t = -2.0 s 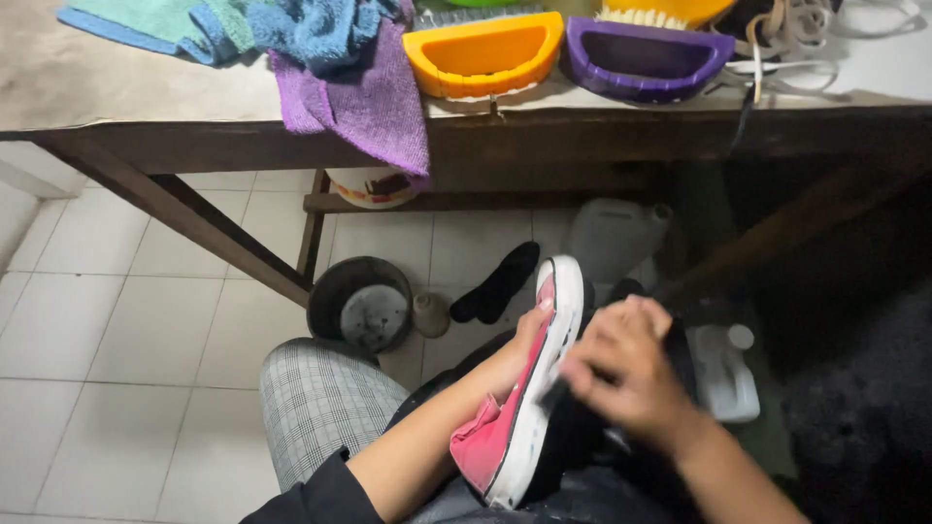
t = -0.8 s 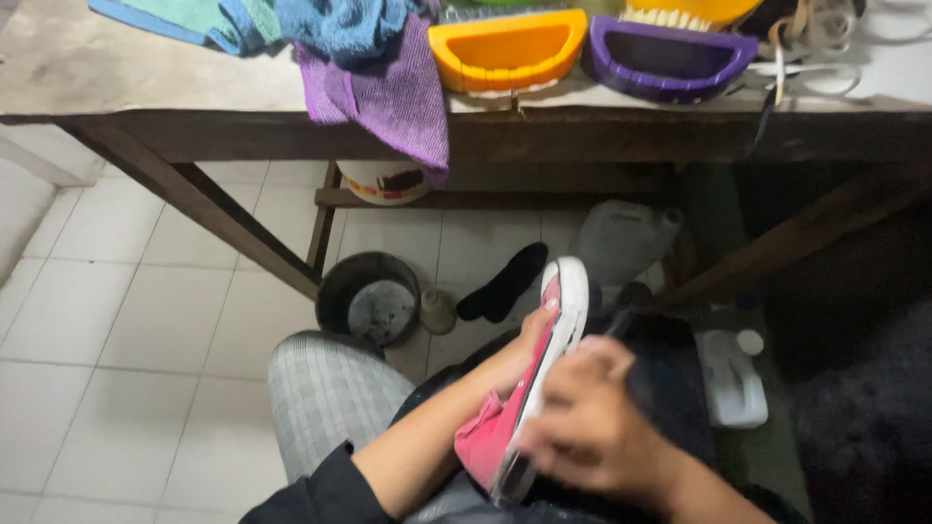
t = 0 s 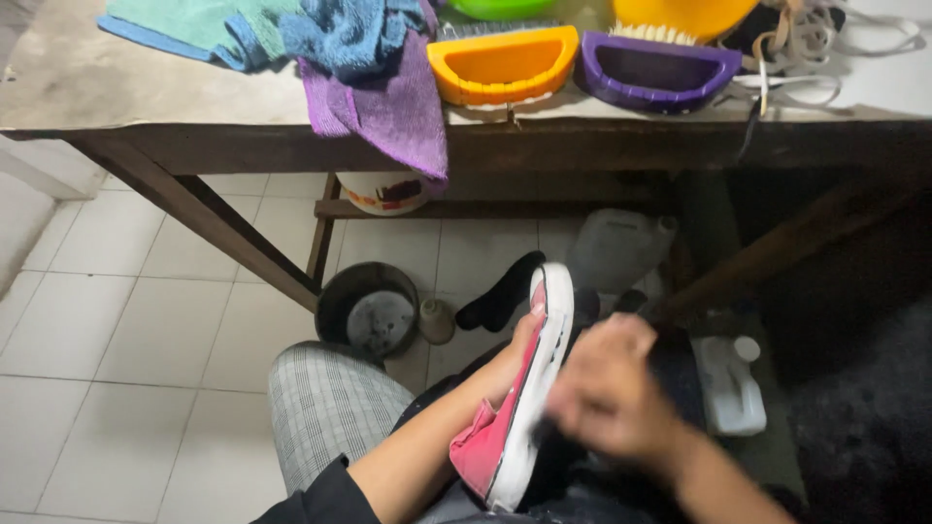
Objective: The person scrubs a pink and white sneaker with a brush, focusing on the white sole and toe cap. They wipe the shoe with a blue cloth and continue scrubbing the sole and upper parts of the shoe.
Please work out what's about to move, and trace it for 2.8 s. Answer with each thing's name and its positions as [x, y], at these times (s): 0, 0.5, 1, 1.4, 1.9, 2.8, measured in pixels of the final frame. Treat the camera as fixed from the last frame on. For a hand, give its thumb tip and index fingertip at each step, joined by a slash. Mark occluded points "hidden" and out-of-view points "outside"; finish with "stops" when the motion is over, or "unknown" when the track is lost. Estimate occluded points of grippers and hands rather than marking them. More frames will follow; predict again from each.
small black scrubbing brush: [568, 396] [580, 378] [570, 393] [573, 402] [577, 372] [572, 386]
left hand: [540, 308]/[572, 325] [538, 307]/[562, 320] [537, 307]/[561, 319] [539, 309]/[560, 320] [541, 306]/[556, 303] [555, 319]/[574, 334]
right hand: [554, 408]/[559, 404] [572, 375]/[577, 374] [571, 399]/[566, 393] [569, 396]/[566, 395] [572, 361]/[577, 365] [577, 384]/[574, 376]

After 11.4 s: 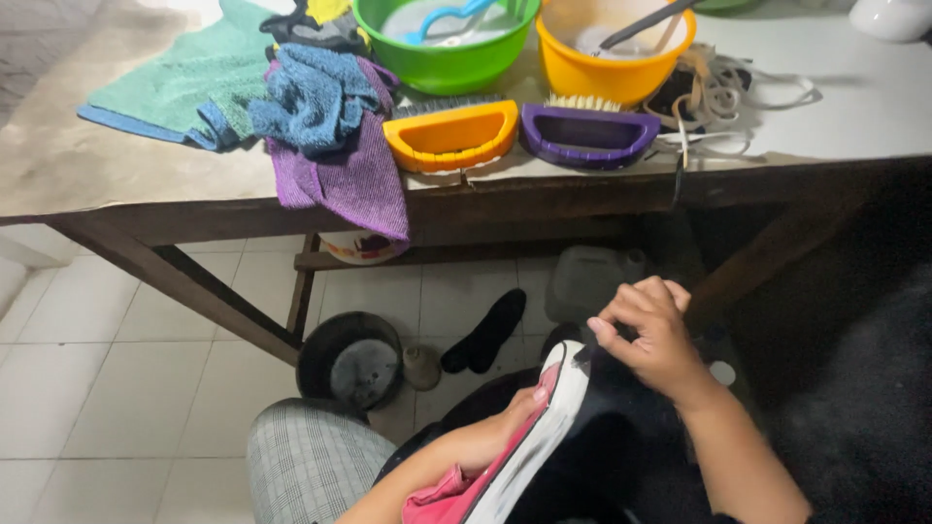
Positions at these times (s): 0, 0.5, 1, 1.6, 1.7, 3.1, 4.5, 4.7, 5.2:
pink and white sneaker: [510, 451] [508, 449] [504, 437] [496, 438] [496, 437] [500, 411] [333, 288] [373, 338] [445, 400]
small black scrubbing brush: [615, 335] [609, 340] [592, 386] [587, 360] [576, 381] [642, 272] [681, 10] stops
blue cloth: [313, 99] [313, 99] [313, 99] [313, 99] [313, 99] [313, 99] outside [91, 75] [436, 283]
left hand: [546, 381]/[557, 378] [545, 377]/[554, 376] [536, 375]/[545, 377] [530, 378]/[542, 380] [529, 377]/[542, 375] [515, 356]/[544, 346] [258, 202]/[283, 145] [383, 248]/[323, 161] [453, 306]/[425, 247]
right hand: [585, 337]/[601, 344] [579, 335]/[595, 346] [565, 367]/[576, 376] [562, 354]/[574, 370] [562, 357]/[573, 366] [617, 272]/[633, 287] outside outside [472, 301]/[443, 267]

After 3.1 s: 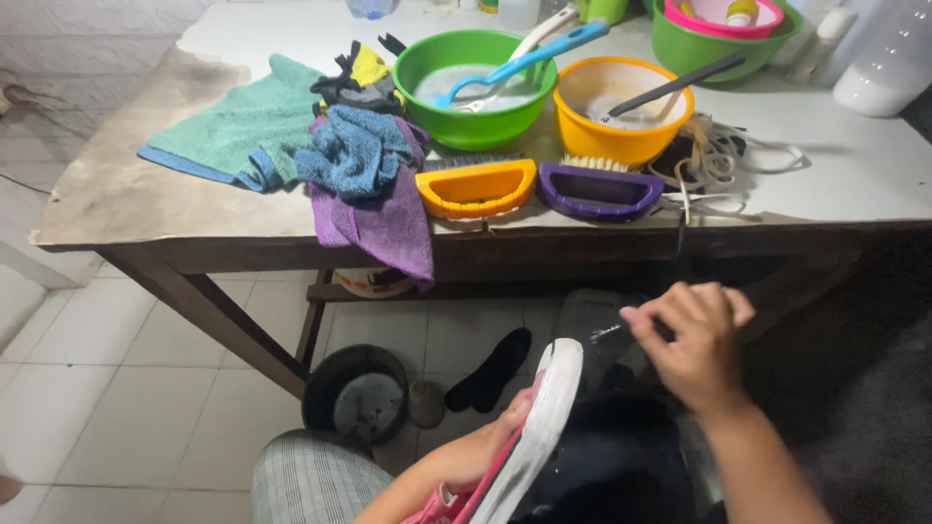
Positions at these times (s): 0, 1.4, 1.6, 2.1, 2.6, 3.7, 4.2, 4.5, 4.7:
pink and white sneaker: [510, 451] [366, 326] [399, 374] [461, 437] [465, 395] [456, 400] [441, 412] [431, 404] [442, 412]
small black scrubbing brush: [648, 320] [680, 94] stops
blue cloth: [357, 151] outside [271, 172] [467, 324] [579, 406] [518, 403] [465, 422] [475, 489] [534, 522]
left hand: [527, 397]/[552, 388] [312, 248]/[328, 196] [410, 290]/[368, 214] [473, 346]/[446, 289] [444, 351]/[453, 307] [414, 337]/[453, 308] [418, 368]/[405, 294] [414, 353]/[386, 292] [415, 355]/[382, 291]
right hand: [624, 319]/[639, 333] outside [368, 84]/[390, 57] [494, 343]/[468, 310] [629, 404]/[608, 389] [534, 385]/[530, 358] [496, 475]/[465, 436] outside/[481, 502] outside

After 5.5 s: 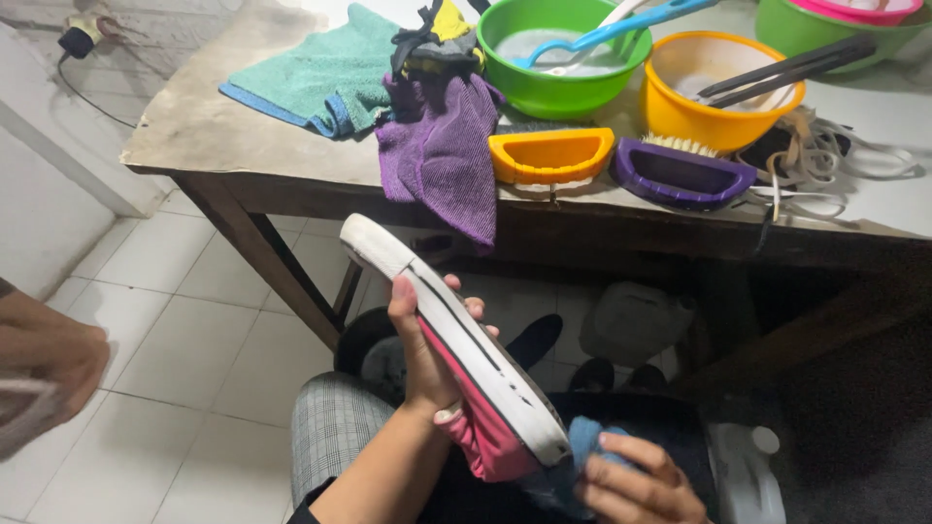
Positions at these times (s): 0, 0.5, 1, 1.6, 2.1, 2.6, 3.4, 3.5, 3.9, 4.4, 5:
pink and white sneaker: [463, 357] [523, 382] [528, 379] [562, 302] [656, 313] [628, 359] [659, 422] [658, 423] [655, 444] [659, 470] [661, 449]
small black scrubbing brush: [789, 77] [789, 77] [789, 77] [826, 60] [785, 89] [835, 69] [834, 107] [877, 96] [827, 436] [797, 493] [796, 431]
blue cloth: [600, 448] [556, 448] [619, 321] [393, 133] stops
left hand: [397, 286]/[458, 289] [508, 345]/[517, 288] [511, 346]/[545, 273] [572, 291]/[592, 210] [669, 306]/[696, 248] [637, 347]/[657, 285] [679, 463]/[711, 345] [669, 468]/[710, 358] [671, 500]/[713, 411] outside/[722, 466] [692, 501]/[716, 439]
right hand: [586, 504]/[576, 481] [576, 473]/[541, 460] [682, 299]/[648, 281] [686, 70]/[670, 80] [816, 90]/[784, 89] [845, 98]/[818, 90] [858, 115]/[844, 93] [889, 135]/[873, 110] [800, 427]/[822, 441] [755, 464]/[795, 477] [769, 425]/[792, 438]

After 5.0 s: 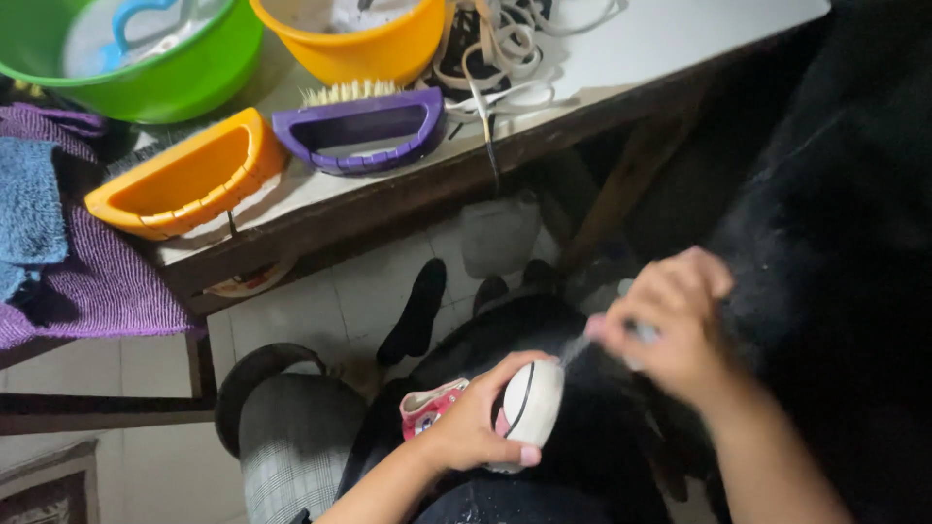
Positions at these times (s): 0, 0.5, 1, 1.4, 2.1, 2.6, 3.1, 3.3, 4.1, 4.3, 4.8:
pink and white sneaker: [505, 410] [501, 393] [491, 396] [493, 390] [493, 384] stops
small black scrubbing brush: [612, 326] [607, 367] [599, 334] [594, 328] [622, 286] [603, 306] [598, 339] [593, 344] [600, 318] [594, 355] [597, 336]
left hand: [540, 457]/[556, 363] [533, 446]/[550, 349] [525, 442]/[539, 348] [526, 436]/[540, 343] [528, 432]/[542, 338] [528, 432]/[543, 338] [525, 428]/[542, 332] [525, 424]/[541, 334] [529, 438]/[547, 342] stops
right hand: [590, 331]/[613, 331] [572, 360]/[597, 359] [557, 341]/[581, 339] [562, 323]/[584, 324] [584, 292]/[608, 296] [573, 306]/[595, 307] [564, 340]/[589, 337] [556, 350]/[583, 343] [561, 329]/[585, 331] [561, 347]/[586, 347] [565, 331]/[587, 334]

